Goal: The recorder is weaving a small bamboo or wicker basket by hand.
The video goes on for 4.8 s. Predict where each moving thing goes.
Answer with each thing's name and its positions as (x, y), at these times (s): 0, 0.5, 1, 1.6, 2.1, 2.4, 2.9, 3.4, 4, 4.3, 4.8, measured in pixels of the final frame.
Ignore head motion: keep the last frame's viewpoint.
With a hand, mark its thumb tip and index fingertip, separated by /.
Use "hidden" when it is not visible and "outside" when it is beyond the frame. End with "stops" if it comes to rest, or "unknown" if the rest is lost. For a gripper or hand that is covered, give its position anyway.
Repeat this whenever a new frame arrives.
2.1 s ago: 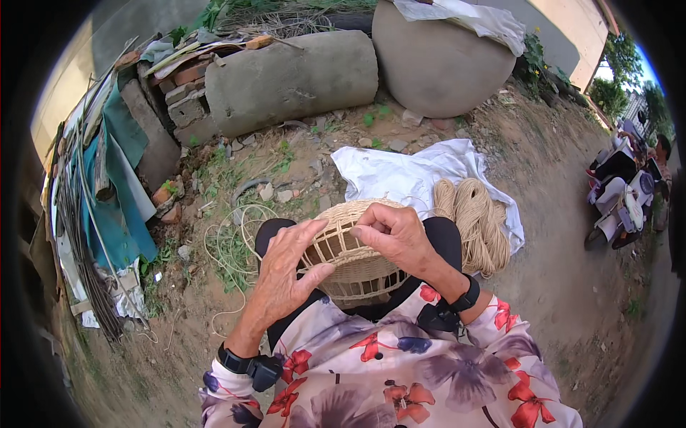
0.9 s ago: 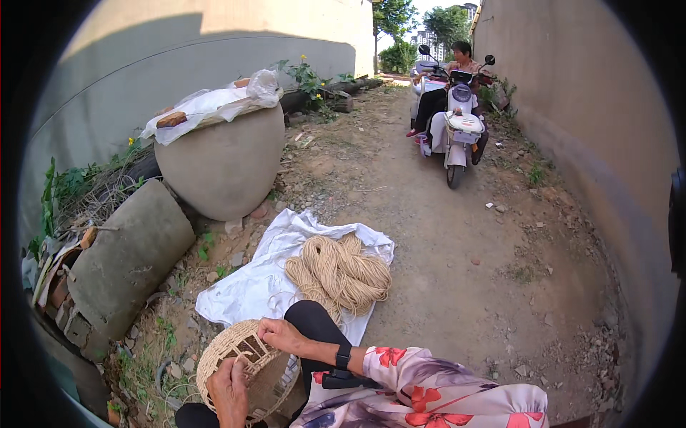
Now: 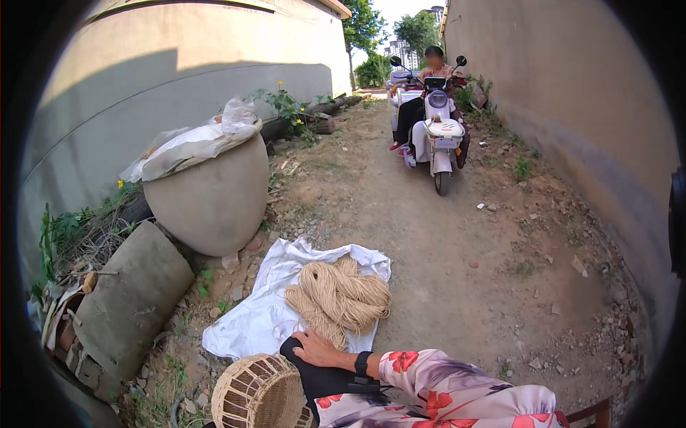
left hand: outside outside outside outside/(196, 427) outside outside/(197, 427) outside stops

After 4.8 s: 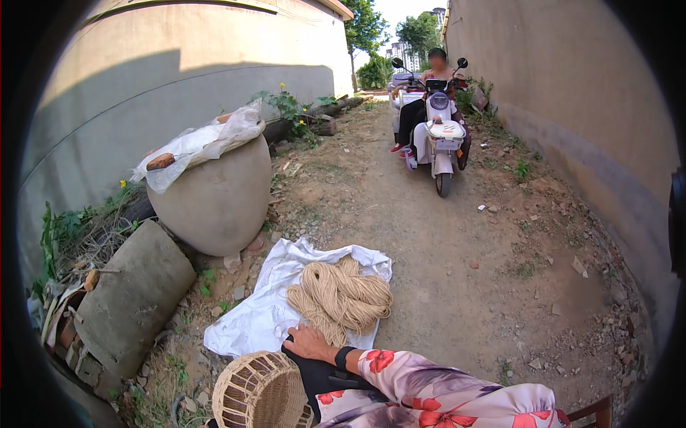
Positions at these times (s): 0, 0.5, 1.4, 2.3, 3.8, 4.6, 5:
small woven wicker basket: (260, 393) (260, 393) (260, 393) (260, 393) (237, 415) (242, 413) (239, 418)
left hand: outside (208, 427)/(205, 427) outside (211, 426)/outside outside (235, 427)/(231, 425) (236, 427)/outside
right hand: (288, 344)/(293, 334) (288, 343)/(293, 333) (288, 343)/(294, 333) (289, 342)/(294, 333) (247, 419)/(245, 418) (243, 417)/(245, 414) (224, 394)/(224, 389)

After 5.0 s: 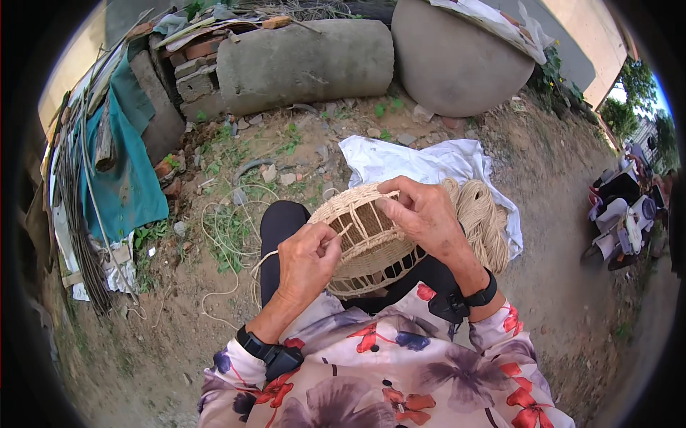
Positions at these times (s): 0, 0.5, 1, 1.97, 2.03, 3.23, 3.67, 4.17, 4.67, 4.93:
small woven wicker basket: (367, 240) (374, 242) (367, 241) (385, 233) (385, 233) (376, 241) (384, 235) (381, 232) (377, 232) (385, 232)
long beige weaving strand: (270, 255) (283, 242) (280, 222) (371, 201) (370, 201) hidden hidden hidden hidden hidden
left hand: (336, 239)/(332, 238) (353, 235)/(347, 232) (345, 227)/(341, 231) (361, 208)/(355, 208) (356, 209)/(351, 209) (360, 211)/(350, 210) (365, 210)/(357, 209) (357, 213)/(355, 204) stops
right hand: (382, 205)/(383, 200) (376, 218)/(367, 215) (364, 230)/(365, 228) (407, 199)/(400, 199) (404, 201)/(397, 199) (379, 207)/(383, 208) (418, 223)/(425, 226) (443, 226)/(442, 239) stops

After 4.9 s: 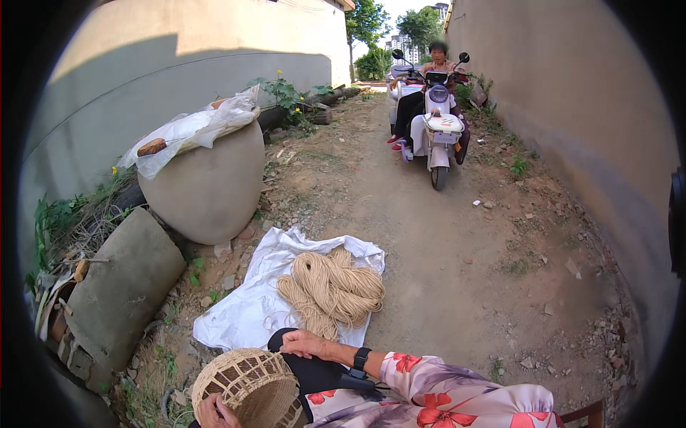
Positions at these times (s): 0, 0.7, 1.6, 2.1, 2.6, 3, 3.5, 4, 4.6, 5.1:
small woven wicker basket: (249, 392) (247, 393) (251, 390) (248, 393) (245, 397) (240, 387) (235, 399) (220, 410) (228, 406) (240, 396)
long beige weaving strand: hidden hidden hidden hidden hidden outside (199, 420) (224, 400) (218, 413) (218, 402)
left hand: (219, 400)/(214, 396) (213, 400)/(209, 396) (230, 384)/(217, 370) (244, 382)/(236, 379) (247, 378)/(241, 383) (210, 385)/(212, 404) (197, 420)/(214, 422) (215, 403)/(217, 396) (210, 418)/(209, 417) (220, 411)/(218, 403)
right hand: (280, 348)/(292, 351) (279, 347)/(288, 349) (278, 350)/(281, 353) (282, 365)/(283, 361) (281, 364)/(283, 362) (296, 347)/(298, 350) (263, 364)/(260, 355) (228, 398)/(233, 393) (230, 395)/(233, 393) (231, 404)/(225, 397)

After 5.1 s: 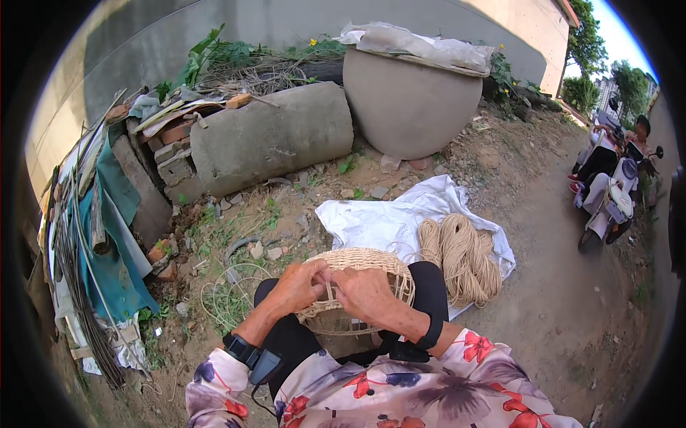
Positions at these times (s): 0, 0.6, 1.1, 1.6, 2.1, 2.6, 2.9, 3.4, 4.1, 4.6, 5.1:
long beige weaving strand: (326, 280) (312, 277) (323, 274) (343, 276) (347, 285) (343, 289) (342, 299) (342, 290) (353, 281) (366, 279) (366, 281)
left hand: (319, 288)/(323, 281) (313, 286)/(317, 280) (317, 275)/(319, 273) (336, 281)/(334, 280) (345, 287)/(342, 284) (341, 288)/(340, 284) (342, 306)/(341, 289) (336, 307)/(336, 286) (348, 285)/(345, 282) (359, 285)/(355, 282) (361, 285)/(356, 282)
right hand: (339, 290)/(338, 281) (328, 290)/(332, 286) (372, 298)/(380, 299) (360, 276)/(359, 276) (360, 292)/(361, 287) (354, 288)/(355, 287) (364, 295)/(368, 297) (372, 282)/(374, 282) (363, 275)/(369, 277) outside (371, 276)/(379, 285)

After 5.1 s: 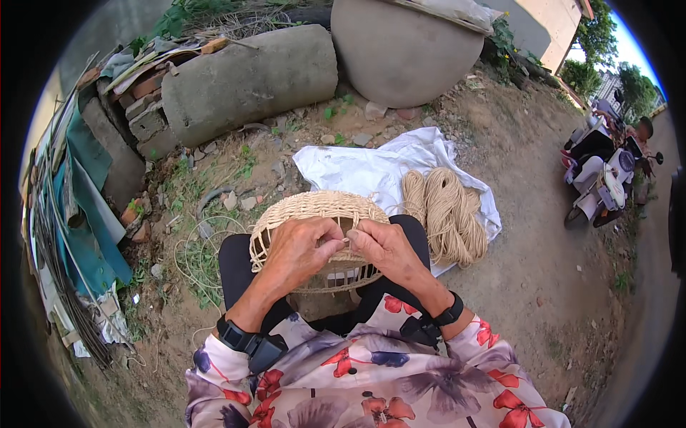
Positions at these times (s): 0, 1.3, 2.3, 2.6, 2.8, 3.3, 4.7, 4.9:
small woven wicker basket: (319, 240) (322, 242) (336, 246) (337, 247) (336, 244) (341, 245) stops
long beige weaving strand: (345, 240) (341, 235) (334, 239) (328, 241) (324, 239) (329, 235) (331, 249) (332, 249)
left hand: (339, 245)/(333, 240) (333, 236)/(333, 239) (328, 240)/(323, 243) (323, 239)/(320, 239) (316, 239)/(311, 238) (319, 235)/(317, 238) (325, 256)/(323, 250) (325, 257)/(330, 247)
right hand: (352, 235)/(360, 245) (348, 242)/(346, 242) (342, 247)/(347, 240) (338, 243)/(347, 240) (331, 235)/(341, 239) (346, 239)/(350, 240) (338, 260)/(346, 255) (338, 260)/(346, 256)

